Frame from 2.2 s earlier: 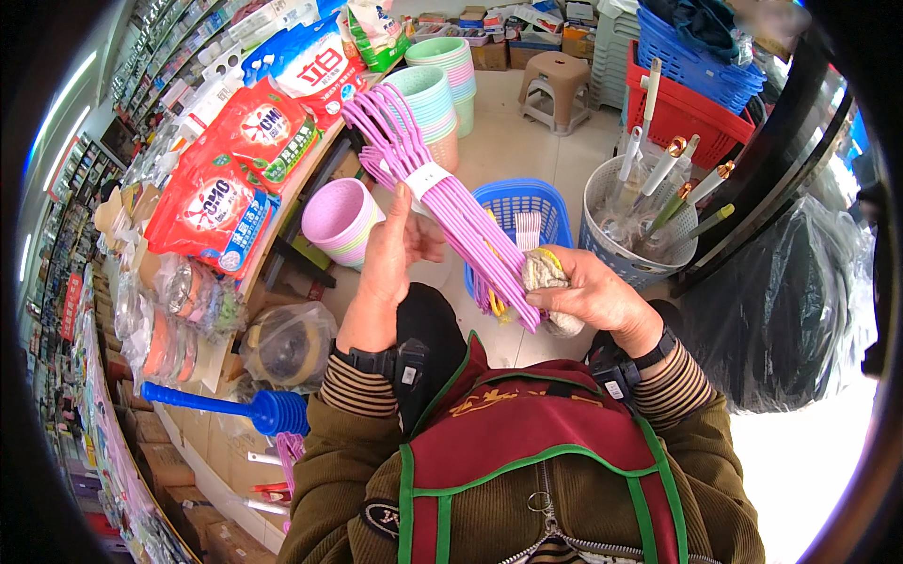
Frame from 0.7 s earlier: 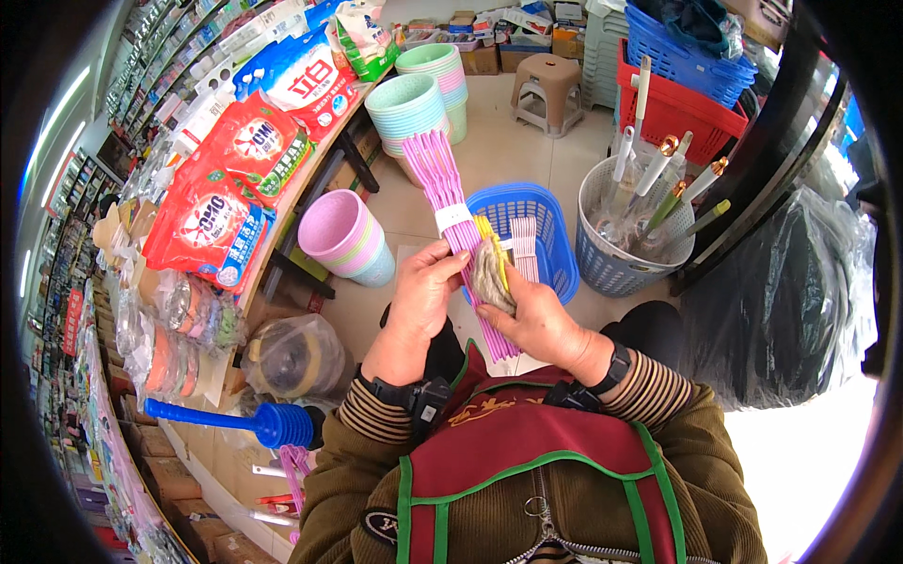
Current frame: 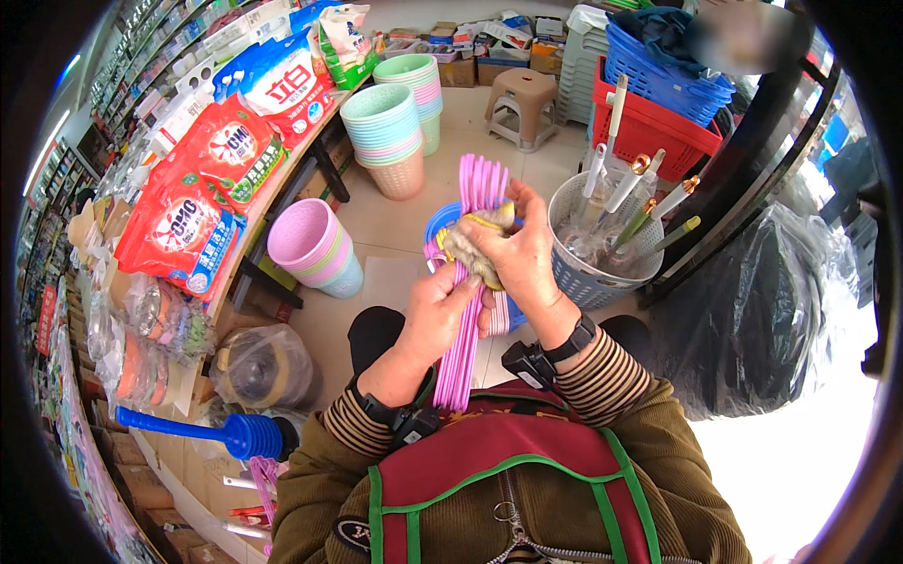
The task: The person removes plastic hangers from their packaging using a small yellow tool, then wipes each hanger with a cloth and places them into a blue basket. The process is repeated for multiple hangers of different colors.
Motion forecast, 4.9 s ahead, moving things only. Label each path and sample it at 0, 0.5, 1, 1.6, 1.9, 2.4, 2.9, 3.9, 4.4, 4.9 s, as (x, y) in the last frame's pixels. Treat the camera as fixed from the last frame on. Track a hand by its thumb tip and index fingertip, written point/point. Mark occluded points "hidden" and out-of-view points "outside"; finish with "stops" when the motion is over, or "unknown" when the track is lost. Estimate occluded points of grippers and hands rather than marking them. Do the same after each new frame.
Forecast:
bundle of purple-pink hangers: (467, 275) (443, 270) (466, 306) (468, 298) (457, 278) (452, 290) (451, 292) (469, 306) (462, 291) (458, 278)
gray cloth with yellow trim: (474, 243) (511, 261) (467, 224) (499, 235) (534, 190) (492, 272) (483, 242) (515, 218) (490, 228) (529, 226)
left hand: (474, 279)/(484, 288) (443, 287)/(460, 281) (480, 319)/(478, 331) (465, 335)/(460, 341) (441, 315)/(452, 316) (452, 314)/(462, 323) (444, 307)/(458, 318) (432, 345)/(444, 356) (427, 334)/(439, 344) (405, 289)/(432, 314)
right hand: (470, 222)/(517, 185) (518, 248)/(519, 235) (471, 234)/(464, 210) (521, 247)/(499, 211) (546, 174)/(523, 170) (482, 233)/(463, 235) (451, 253)/(469, 236) (536, 231)/(539, 221) (500, 238)/(504, 221) (523, 239)/(531, 227)

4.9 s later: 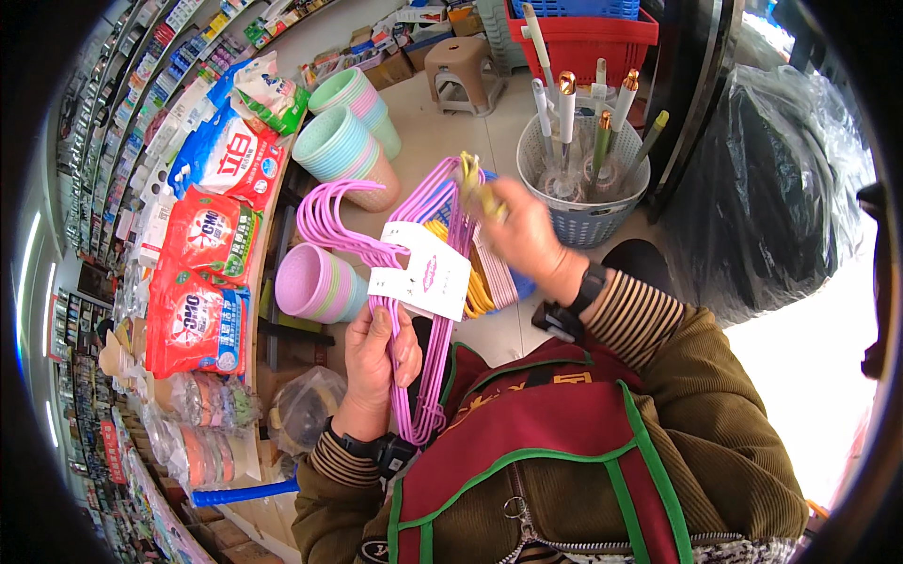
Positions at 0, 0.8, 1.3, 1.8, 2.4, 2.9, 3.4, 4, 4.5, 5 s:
bundle of purple-pink hangers: (416, 275) (408, 274) (354, 254) (354, 254) (430, 227) (447, 237) (447, 260) (431, 251) (388, 233) (398, 235)
gray cloth with yellow trim: (480, 193) (476, 230) (498, 252) (459, 286) (446, 297) (433, 307) (507, 306) (542, 341) (522, 256) (530, 272)
left hand: (371, 305)/(405, 317) (356, 290)/(391, 311) (295, 275)/(331, 293) (309, 263)/(345, 280) (406, 244)/(428, 253) (368, 194)/(396, 202) (400, 220)/(424, 211) (344, 222)/(364, 218) (298, 238)/(312, 246) (305, 237)/(313, 248)
right hand: (478, 208)/(483, 193) (475, 226)/(472, 211) (490, 256)/(479, 239) (454, 283)/(449, 269) (421, 285)/(409, 273) (433, 318)/(422, 301) (477, 321)/(460, 299) (525, 364)/(503, 360) (512, 241)/(489, 228) (506, 258)/(510, 253)

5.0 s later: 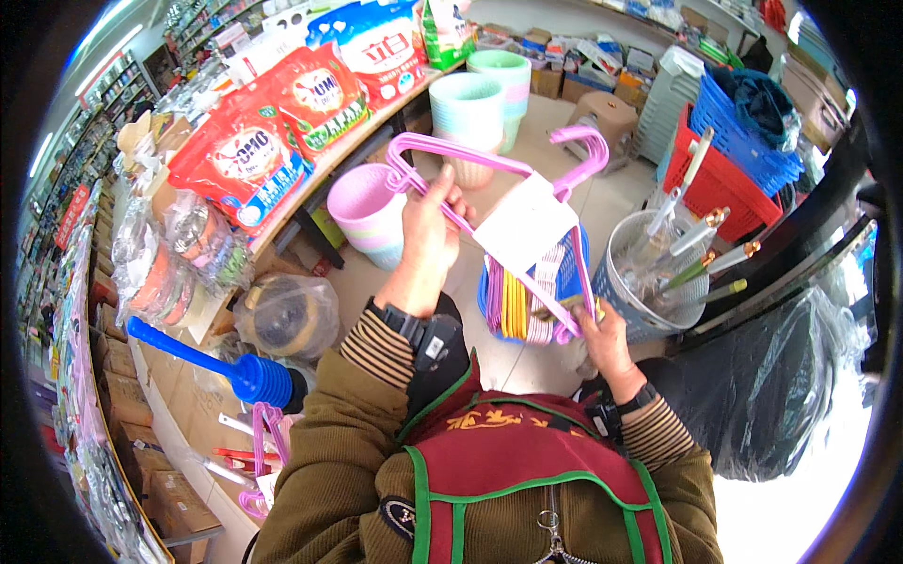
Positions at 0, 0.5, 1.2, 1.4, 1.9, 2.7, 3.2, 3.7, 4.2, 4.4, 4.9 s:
bundle of purple-pink hangers: (519, 228) (516, 252) (516, 252) (540, 282) (535, 302) (528, 281) (521, 308) (519, 279) stops
gray cloth with yellow trim: (587, 331) (554, 373) (626, 255) (588, 228) (580, 226) (632, 247) (532, 257) (517, 296) (562, 303) (572, 363) (574, 360)
left hand: (447, 168)/(444, 183) (474, 166)/(493, 150) (530, 199)/(546, 200) (560, 230)/(575, 228) (568, 258)/(577, 262) (534, 205)/(557, 212) (524, 179)/(550, 194) (515, 172)/(546, 208) (453, 142)/(506, 178) (405, 135)/(465, 157) (383, 141)/(450, 189)
right hand: (578, 308)/(581, 306) (555, 338)/(544, 344) (626, 256)/(623, 253) (585, 239)/(591, 219) (582, 229)/(586, 215) (624, 229)/(627, 220) (532, 296)/(520, 262) (531, 322)/(508, 310) (551, 291)/(552, 265) (553, 313)/(549, 321) (534, 333)/(525, 325)

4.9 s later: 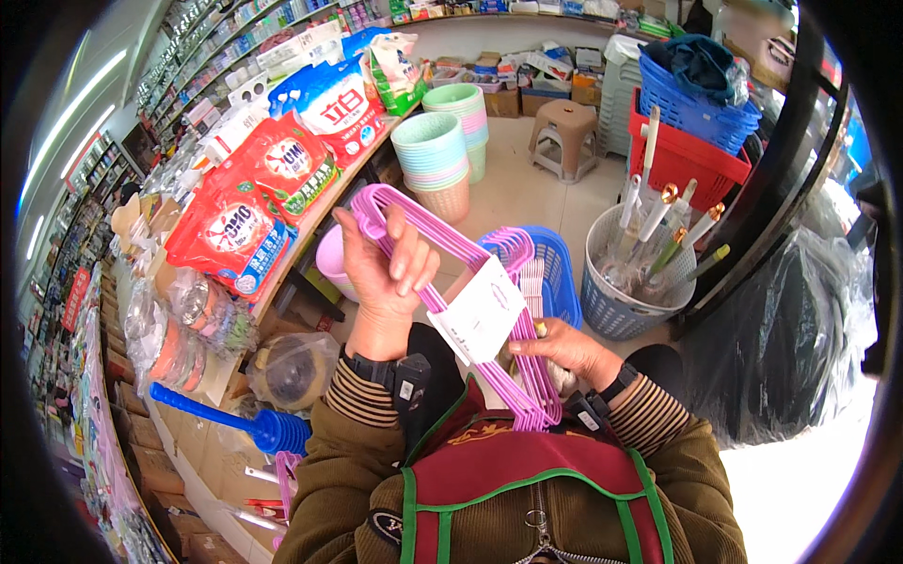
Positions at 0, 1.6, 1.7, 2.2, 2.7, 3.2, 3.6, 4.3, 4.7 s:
bundle of purple-pink hangers: (477, 303) (489, 232) (493, 231) (488, 229) (504, 264) (492, 272) (483, 271) (465, 247) (478, 260)
gray cloth with yellow trim: (556, 364) (533, 288) (522, 285) (514, 373) (545, 287) (553, 251) (561, 272) (524, 282) (530, 350)
left hand: (331, 206)/(391, 235) (474, 220)/(493, 232) (479, 222)/(496, 235) (451, 218)/(468, 243) (470, 272)/(468, 295) (478, 290)/(476, 301) (450, 282)/(452, 298) (411, 257)/(424, 285) (473, 247)/(476, 253)
right hand: (510, 346)/(505, 341) (560, 274)/(562, 254) (518, 281)/(515, 270) (475, 357)/(465, 349) (540, 283)/(534, 246) (563, 267)/(565, 216) (555, 281)/(557, 240) (539, 291)/(536, 257) (518, 350)/(506, 318)

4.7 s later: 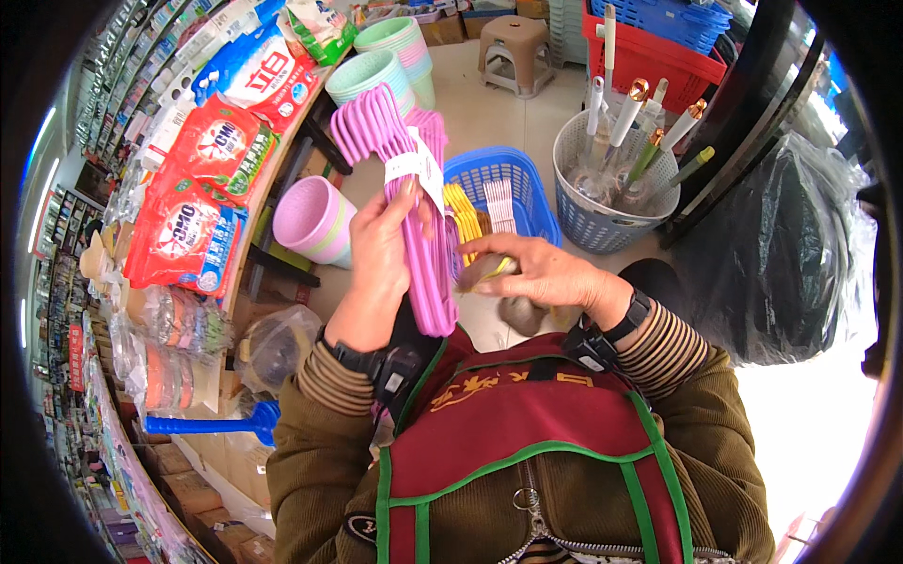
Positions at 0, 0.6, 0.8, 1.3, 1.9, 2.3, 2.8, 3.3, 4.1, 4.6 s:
bundle of purple-pink hangers: (419, 197) (530, 192) (543, 197) (535, 207) (523, 228) stops
gray cloth with yellow trim: (501, 289) (571, 286) (578, 290) (577, 296) (551, 295) (550, 297) (567, 278) (585, 257) (571, 287) (547, 265)
bundle of purple-pink hangers: hidden hidden hidden hidden hidden hidden hidden (394, 361) (412, 367) (375, 337)
bundle of pale pink hangers: (501, 214) (501, 214) (501, 214) (501, 230) (498, 232) (497, 233) stops
left hand: (410, 183)/(417, 190) (541, 191)/(545, 193) (560, 203)/(564, 207) (503, 266)/(518, 256) (501, 267)/(506, 250) (508, 266)/(509, 254) (355, 260)/(358, 254) (366, 372)/(367, 375) (423, 386)/(416, 387) (375, 344)/(382, 352)
right hand: (485, 293)/(468, 256) (529, 264)/(544, 264) (544, 263)/(547, 260) (552, 266)/(550, 262) (515, 267)/(528, 272) (513, 272)/(532, 277) (525, 260)/(541, 267) (578, 227)/(584, 229) (566, 254)/(569, 257) (542, 236)/(544, 236)

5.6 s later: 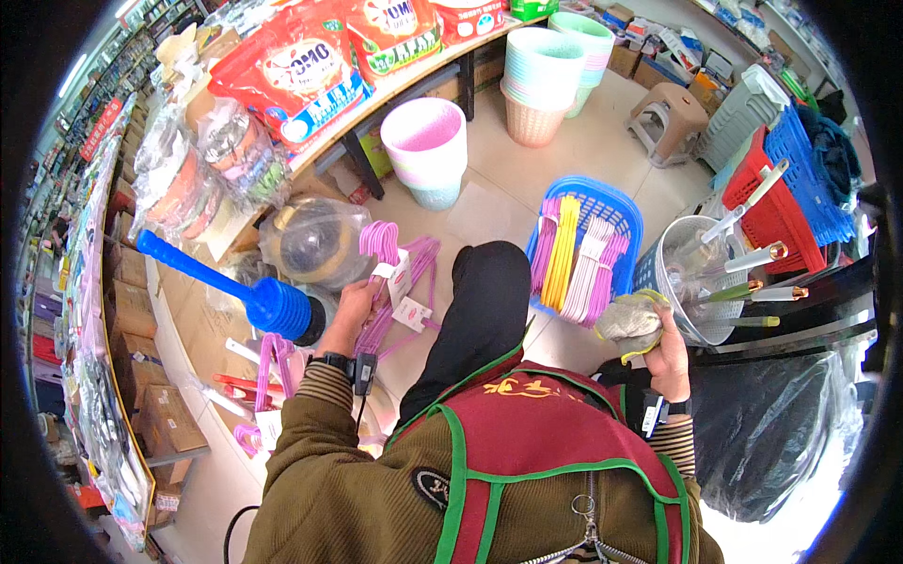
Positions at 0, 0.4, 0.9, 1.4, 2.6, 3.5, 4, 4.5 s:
gray cloth with yellow trim: (631, 323) (666, 270) (674, 244) (650, 152) (584, 184) (596, 252) (651, 229) (619, 201)
bundle of purple-pink hangers: (392, 279) (474, 204) (559, 260) (548, 238) (546, 241) (550, 219) (554, 236) (593, 287)
left hand: (378, 278)/(379, 294) (426, 230)/(427, 253) (481, 283)/(492, 276) (486, 244)/(483, 274) (521, 253)/(509, 272) (550, 234)/(552, 253) (546, 233)/(545, 252) (589, 291)/(584, 306)
right hand: (660, 305)/(646, 298) (716, 261)/(694, 238) (688, 241)/(695, 231) (644, 213)/(652, 192) (592, 263)/(600, 218) (615, 242)/(625, 217) (649, 226)/(666, 207) (627, 205)/(633, 180)

